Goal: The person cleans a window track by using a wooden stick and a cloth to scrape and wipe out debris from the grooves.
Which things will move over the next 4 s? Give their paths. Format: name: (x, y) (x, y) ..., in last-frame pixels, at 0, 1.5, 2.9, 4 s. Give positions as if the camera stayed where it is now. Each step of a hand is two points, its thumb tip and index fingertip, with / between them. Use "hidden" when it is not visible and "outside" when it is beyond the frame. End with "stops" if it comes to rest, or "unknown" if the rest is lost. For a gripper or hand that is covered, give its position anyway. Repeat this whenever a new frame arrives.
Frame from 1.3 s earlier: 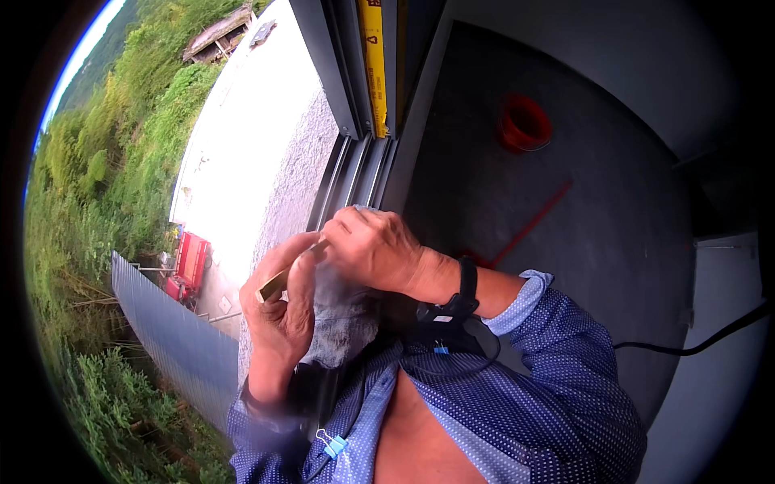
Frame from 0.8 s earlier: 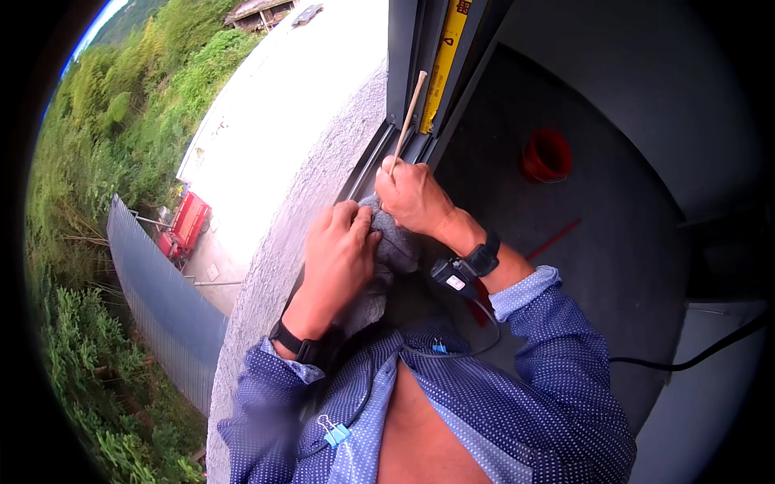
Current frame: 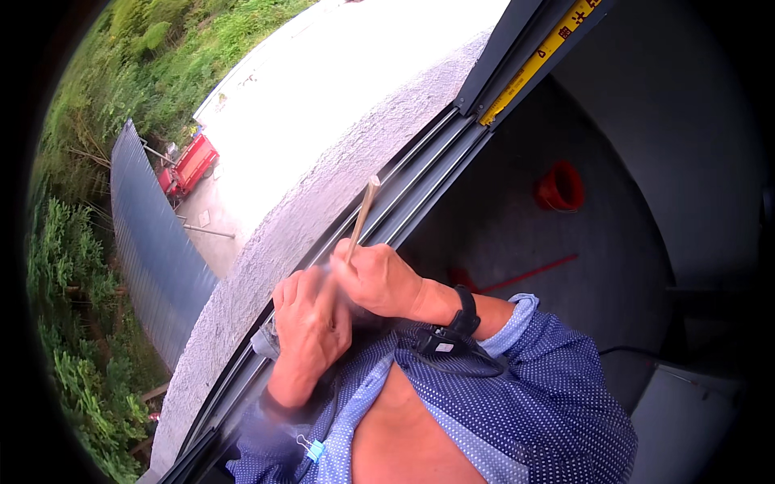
flat wooden stick: (360, 225) (367, 243) (236, 403) (290, 347)
grey cloth: (279, 333) (299, 333) (228, 431) (227, 435)
left hand: (335, 303)/(335, 278) (352, 286)/(338, 272) (239, 427)/(213, 434) (265, 393)/(253, 392)
right hand: (337, 262)/(341, 265) (395, 210)/(388, 212) (244, 390)/(246, 388) (323, 326)/(310, 327)

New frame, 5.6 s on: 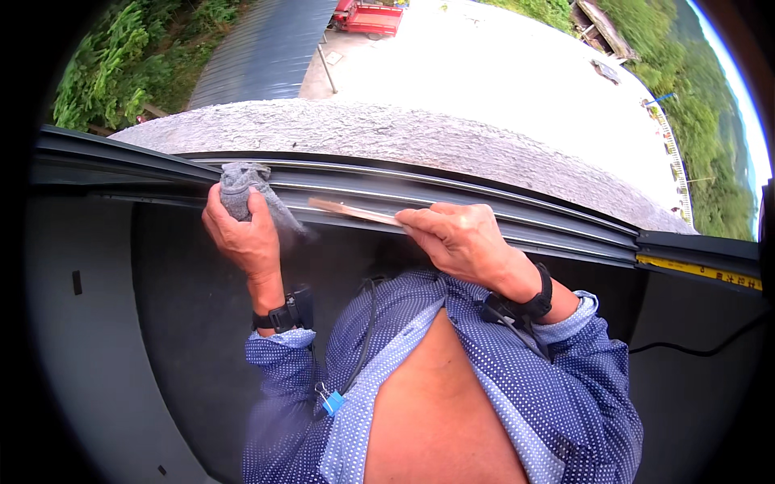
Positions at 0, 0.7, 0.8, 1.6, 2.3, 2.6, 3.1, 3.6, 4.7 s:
flat wooden stick: (361, 213) (382, 214) (375, 213) (308, 204) (300, 201) (276, 207) (340, 209) (370, 208) (290, 198)
grey cloth: (251, 196) (216, 306) (220, 303) (267, 285) (289, 291) (302, 306) (337, 322) (276, 257) (284, 243)
left hand: (250, 192)/(217, 185) (170, 320)/(154, 309) (174, 316)/(159, 305) (254, 279)/(231, 263) (286, 287)/(261, 268) (300, 302)/(275, 283) (328, 314)/(300, 291) (262, 231)/(236, 193) (267, 227)/(247, 192)
right hand: (415, 229)/(408, 219) (434, 236)/(425, 223) (426, 235)/(417, 221) (352, 217)/(345, 205) (342, 215)/(335, 203) (326, 215)/(320, 203) (387, 218)/(382, 206) (424, 214)/(416, 208) (331, 202)/(327, 197)

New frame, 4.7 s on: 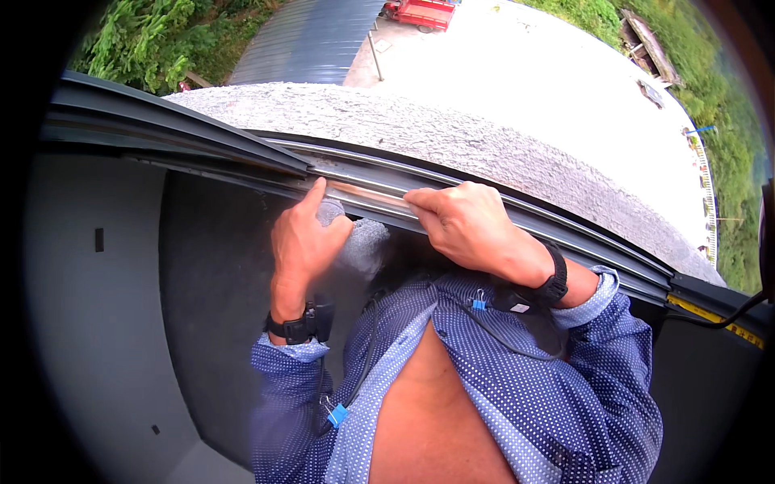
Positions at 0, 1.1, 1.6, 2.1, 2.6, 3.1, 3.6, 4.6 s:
flat wooden stick: (373, 196) (371, 232) (439, 212) (379, 194) (370, 250) (491, 230) (379, 220) (332, 190)
grey cloth: (354, 238) (328, 277) (353, 236) (350, 236) (332, 276) (392, 257) (362, 263) (361, 276)
left hand: (338, 220)/(317, 180) (314, 266)/(294, 220) (333, 221)/(313, 180) (338, 217)/(316, 182) (311, 268)/(297, 234) (383, 251)/(380, 200) (342, 256)/(323, 203) (348, 273)/(329, 238)
right hand: (418, 207)/(411, 201) (430, 247)/(418, 235) (491, 224)/(484, 219) (423, 201)/(416, 198) (429, 260)/(414, 250) (545, 252)/(536, 239) (435, 237)/(424, 223) (366, 204)/(371, 202)

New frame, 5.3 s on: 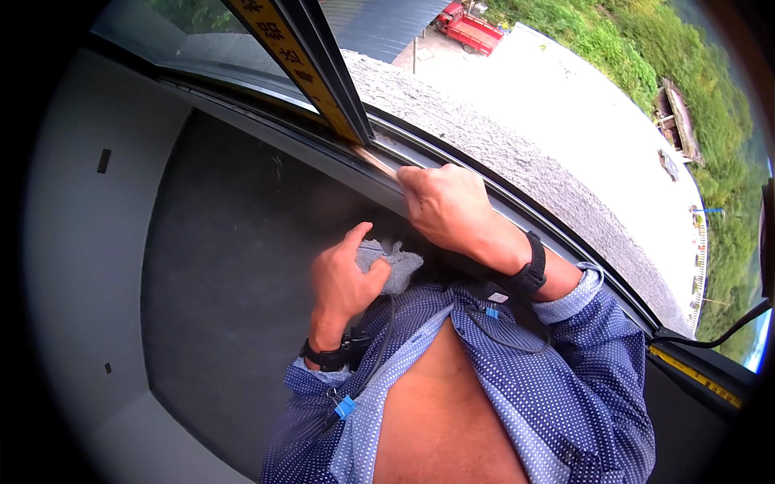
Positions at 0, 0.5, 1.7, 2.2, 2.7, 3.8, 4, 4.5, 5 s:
flat wooden stick: (381, 166) (366, 162) (310, 145) (458, 179) (354, 113) (416, 140) (380, 116) (422, 147) (437, 121)
grey cloth: (387, 265) (383, 262) (383, 255) (414, 215) (416, 203) (413, 203) (416, 198) stops
left hand: (378, 257)/(368, 224) (372, 257)/(361, 225) (379, 254)/(369, 225) (411, 212)/(409, 176) (421, 200)/(413, 171) (419, 198)/(407, 172) (428, 192)/(411, 169) (419, 199)/(410, 171) (422, 199)/(414, 170)
right hand: (412, 189)/(413, 190) (407, 187)/(404, 181) (346, 174)/(352, 175) (499, 209)/(490, 198) (382, 142)/(383, 140) (451, 170)/(451, 167) (410, 146)/(410, 142) (464, 185)/(444, 166) (494, 166)/(480, 147)

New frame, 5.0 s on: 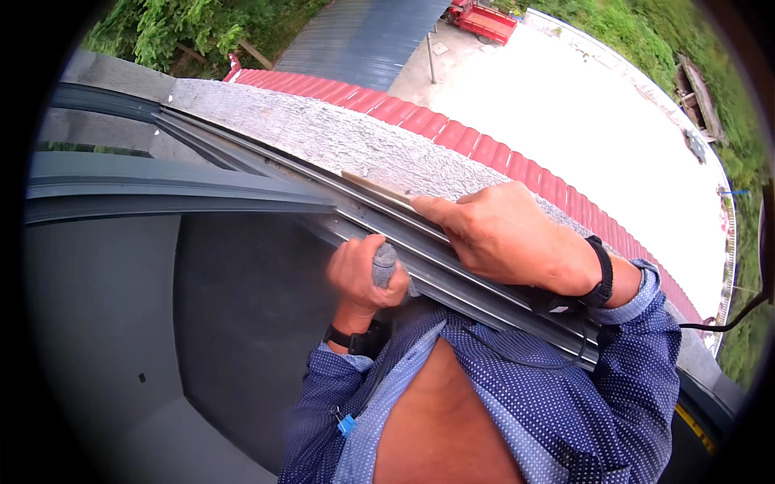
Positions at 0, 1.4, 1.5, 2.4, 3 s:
flat wooden stick: (384, 192) (323, 173) (345, 173) (310, 80) (139, 108)
right hand: (453, 237)/(436, 215) (383, 221)/(369, 196) (411, 218)/(393, 192) (373, 184)/(387, 158) (222, 183)/(234, 146)

